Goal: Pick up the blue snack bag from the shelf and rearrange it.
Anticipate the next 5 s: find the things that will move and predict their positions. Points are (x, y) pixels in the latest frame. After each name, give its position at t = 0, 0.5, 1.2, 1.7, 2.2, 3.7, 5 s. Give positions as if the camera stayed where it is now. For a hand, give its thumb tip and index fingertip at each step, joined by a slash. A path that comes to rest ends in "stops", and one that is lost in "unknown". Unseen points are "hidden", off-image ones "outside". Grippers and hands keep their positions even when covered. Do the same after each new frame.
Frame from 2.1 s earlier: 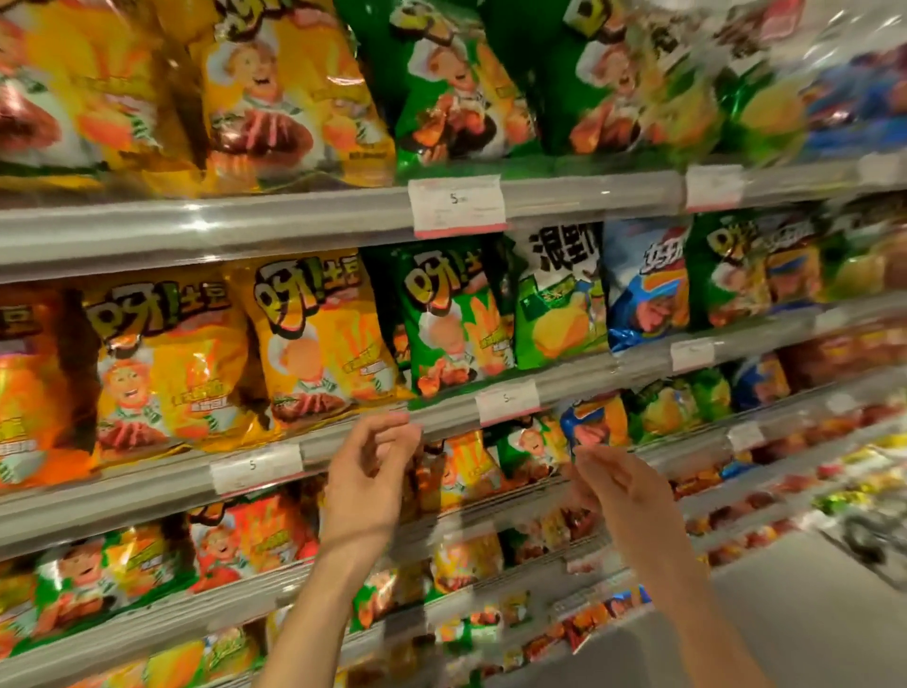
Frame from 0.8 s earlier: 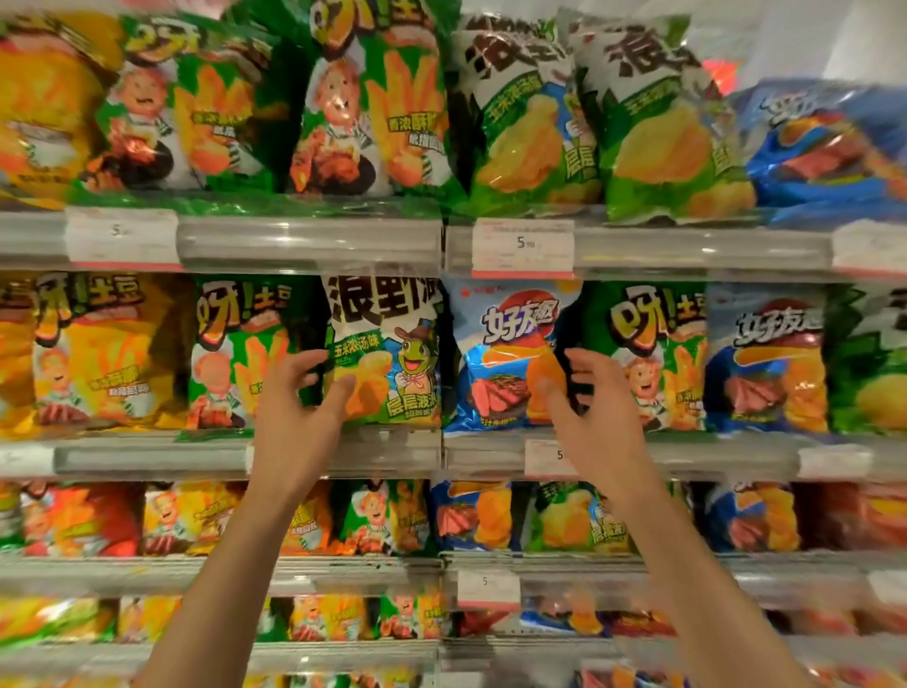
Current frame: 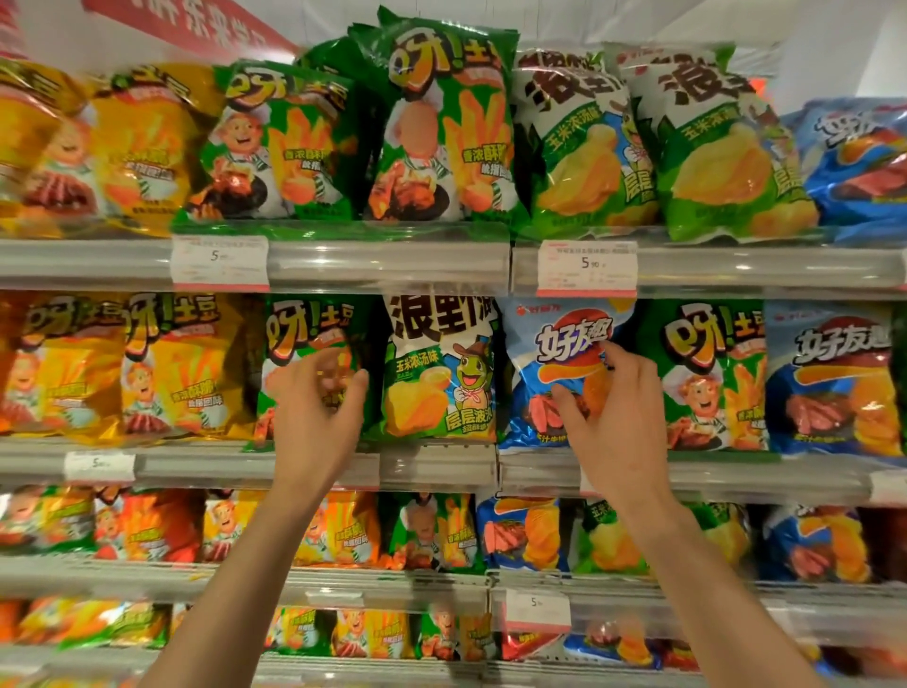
white and green frog chip bag: (439, 369) (439, 369) (439, 369) (443, 363) (418, 375) (857, 447) (873, 453)
green chef potato stick bag: (704, 374) (704, 374) (704, 374) (704, 374) (704, 374) (694, 368) (707, 393)
left hand: (362, 368)/(338, 347) (305, 378)/(259, 349) (310, 376)/(266, 345) (395, 386)/(385, 355) (375, 363)/(361, 343) (745, 391)/(672, 358) (755, 418)/(692, 358)
right hand: (558, 391)/(605, 349) (412, 411)/(402, 382) (433, 418)/(423, 386) (450, 382)/(491, 345) (448, 371)/(465, 347) outside/(869, 399) outside/(891, 404)

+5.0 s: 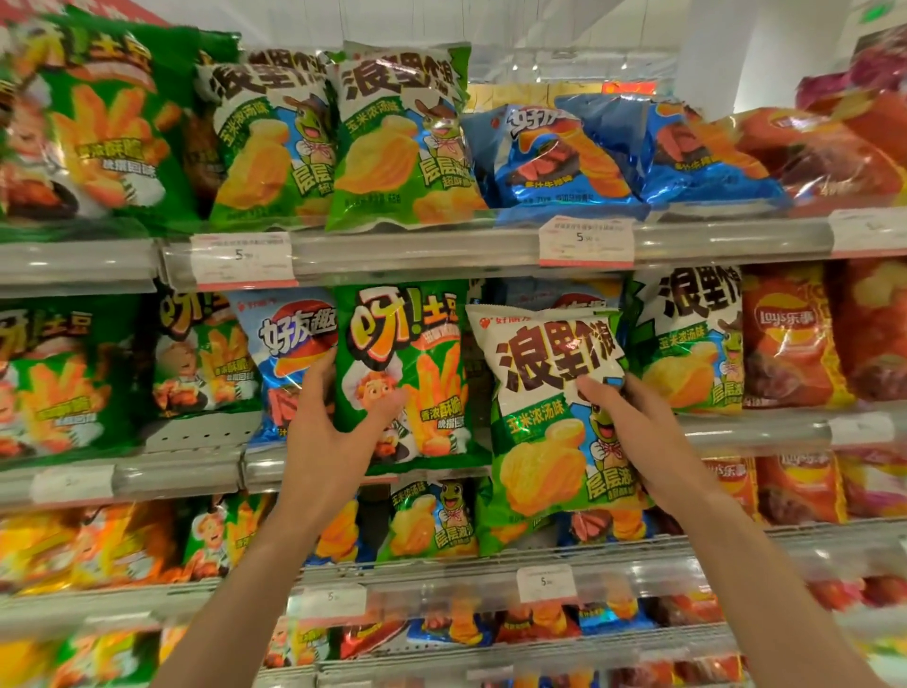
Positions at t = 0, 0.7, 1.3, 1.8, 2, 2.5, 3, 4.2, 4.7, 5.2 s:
white and green frog chip bag: (556, 418) (446, 345) (438, 354) stops
green chef potato stick bag: (407, 374) (289, 389) (289, 390) (203, 418) (139, 412) (172, 368) (200, 367) stops
blue steak chip bag: (291, 362) (291, 362) (291, 362) (291, 362) (291, 362) (291, 362) (309, 363) (248, 419) (439, 444) (662, 415)
left hand: (403, 395)/(356, 342) (273, 417)/(226, 372) (272, 421)/(214, 369) (154, 456)/(107, 385) (83, 448)/(34, 379) (130, 370)/(64, 326) (166, 378)/(112, 337) (121, 436)/(123, 417) (310, 445)/(305, 425) (507, 403)/(493, 388)
right hand: (578, 381)/(575, 372) (461, 311)/(478, 316) (455, 375)/(494, 349) (226, 441)/(272, 404) (159, 431)/(214, 396) (293, 373)/(363, 341) (308, 360)/(357, 350) (247, 421)/(298, 407) (435, 444)/(479, 405) (691, 414)/(661, 381)

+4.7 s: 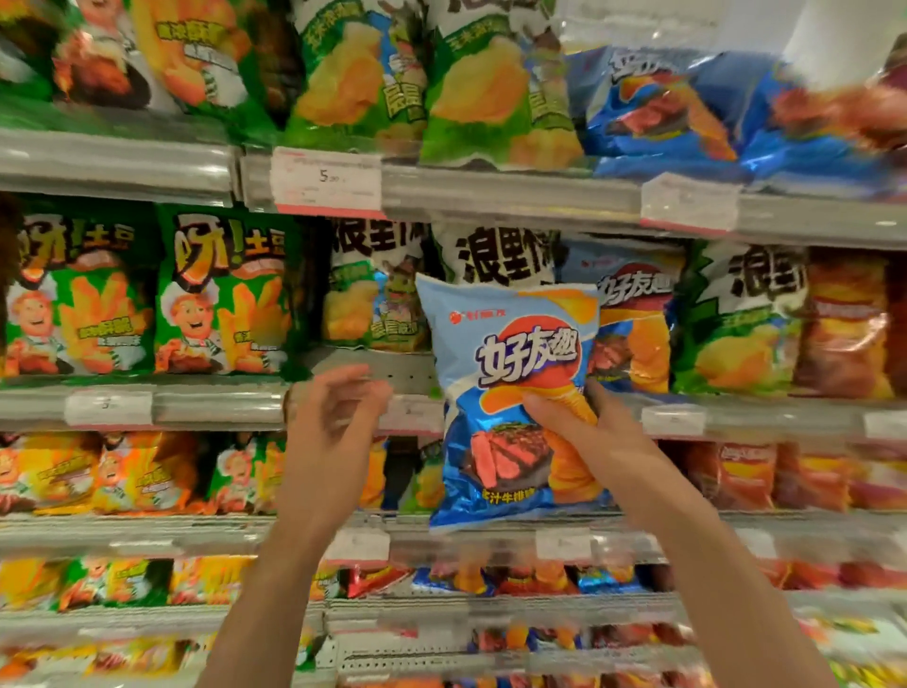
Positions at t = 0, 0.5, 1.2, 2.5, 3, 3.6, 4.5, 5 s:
white and green frog chip bag: (496, 262) (496, 262) (496, 262) (496, 262) (496, 262) (496, 262) (496, 262) (489, 311)
blue steak chip bag: (516, 400) (704, 393) (801, 364) (775, 331) (731, 323) (741, 324) stops
white and green frog chip bag: (741, 318) (741, 318) (688, 322) (622, 333) (609, 336) (630, 388) (383, 359) (353, 320)
left hand: (380, 388)/(372, 368) (586, 366)/(570, 349) (720, 343)/(695, 306) (659, 309)/(632, 301) (645, 318)/(598, 300) (676, 378)/(634, 346) (347, 358)/(304, 310) (323, 310)/(282, 265)
right hand: (527, 398)/(542, 367) (787, 392)/(729, 359) (854, 369)/(818, 353) (808, 323)/(803, 310) (733, 328)/(785, 287) (768, 395)/(732, 369) (420, 354)/(422, 347) (438, 337)/(513, 285)

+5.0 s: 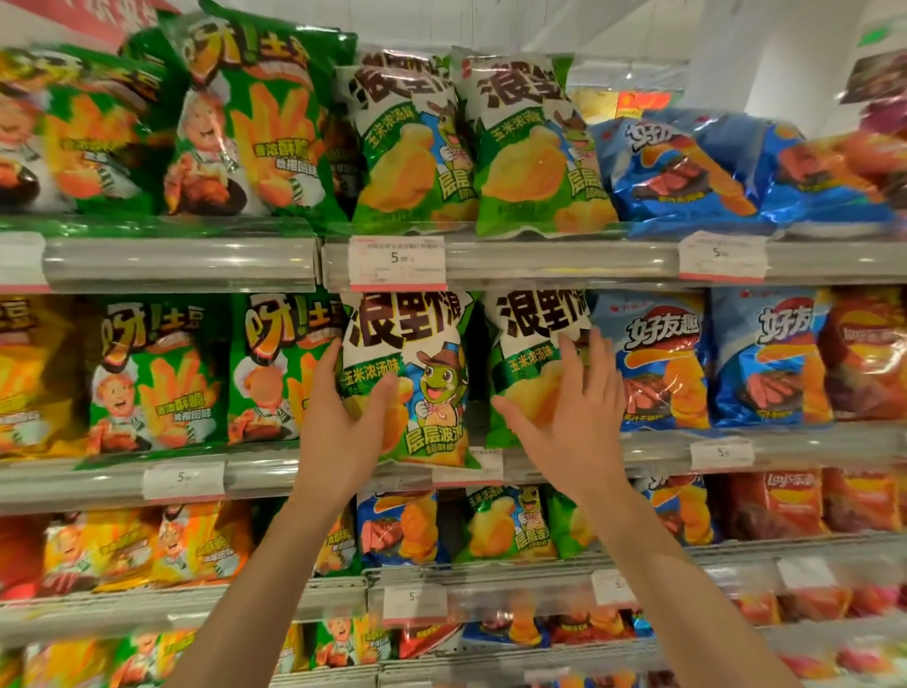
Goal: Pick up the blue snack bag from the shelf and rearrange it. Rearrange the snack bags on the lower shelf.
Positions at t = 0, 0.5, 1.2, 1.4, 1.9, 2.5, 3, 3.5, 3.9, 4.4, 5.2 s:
white and green frog chip bag: (407, 377) (422, 367) stops
white and green frog chip bag: (571, 525) (571, 525) (571, 525) (571, 525) (571, 525) (571, 525) (579, 508) (580, 511) (585, 510) (585, 517) (523, 556)
left hand: (391, 375)/(349, 335) (409, 365)/(375, 328) (403, 382)/(362, 346) (378, 407)/(360, 381) (458, 560)/(456, 552) (589, 556)/(587, 542) (609, 516)/(557, 481) (594, 523)/(551, 479) (598, 526)/(567, 482) (591, 527)/(558, 484) (478, 557)/(467, 539)
right hand: (500, 393)/(562, 337) (507, 381)/(572, 335) (539, 405)/(581, 360) (571, 436)/(592, 408) (641, 590)/(634, 581) (759, 575)/(748, 566) (675, 518)/(711, 489) (688, 511)/(707, 505) (687, 509)/(701, 502) (709, 522)/(724, 508) (547, 563)/(550, 563)

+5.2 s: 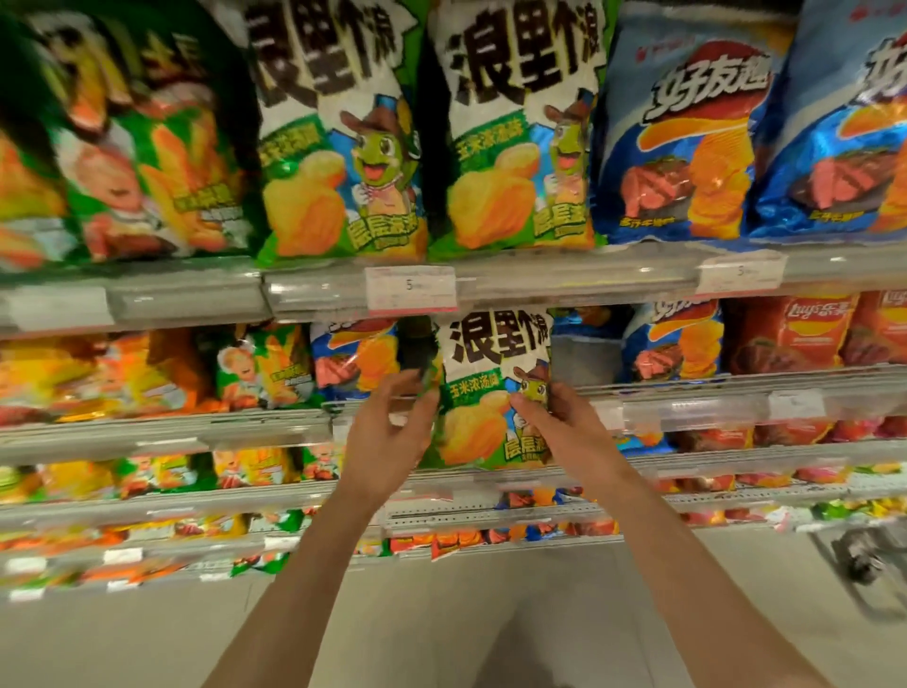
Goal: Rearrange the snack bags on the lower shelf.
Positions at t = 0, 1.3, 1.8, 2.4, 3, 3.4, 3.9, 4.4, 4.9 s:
white and green frog chip bag: (490, 389) (474, 383) (419, 371) (370, 355) stops
blue steak chip bag: (356, 357) (365, 353) (277, 376) (253, 400) (355, 396) (514, 384) (566, 343) stops
left hand: (432, 389)/(423, 372) (364, 338)/(331, 321) (260, 375)/(227, 349) (233, 406)/(199, 381) (337, 408)/(305, 378) (485, 385)/(464, 357) (496, 361)/(465, 328) (498, 364)/(468, 330) (477, 362)/(458, 341)
right hand: (512, 395)/(517, 395) (499, 375)/(495, 377) (440, 357)/(442, 358) (383, 336)/(405, 332) (425, 365)/(424, 371) (522, 369)/(528, 360) (588, 303)/(602, 286) (578, 322)/(588, 311) (589, 352)/(598, 336)

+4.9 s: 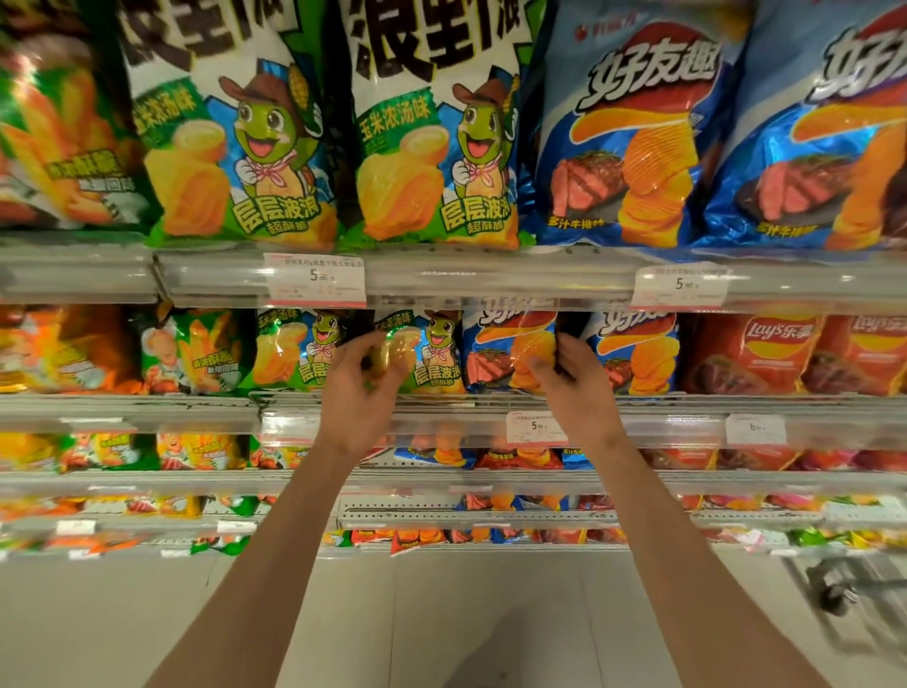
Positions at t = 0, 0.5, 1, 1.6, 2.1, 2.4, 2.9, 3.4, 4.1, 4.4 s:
orange chef potato stick bag: (68, 350) (68, 350) (68, 350) (68, 350) (68, 350) (68, 350) (68, 350) (69, 348) (5, 397) outside
left hand: (405, 361)/(390, 338) (302, 456)/(295, 440) outside outside outside outside outside (12, 352)/(18, 320) outside outside
right hand: (528, 360)/(543, 343) (468, 458)/(469, 453) (193, 536)/(186, 540) (64, 416)/(47, 414) (75, 386)/(55, 387) (35, 412)/(34, 410) (74, 367)/(72, 365) (67, 342)/(103, 338) outside/(7, 404) outside

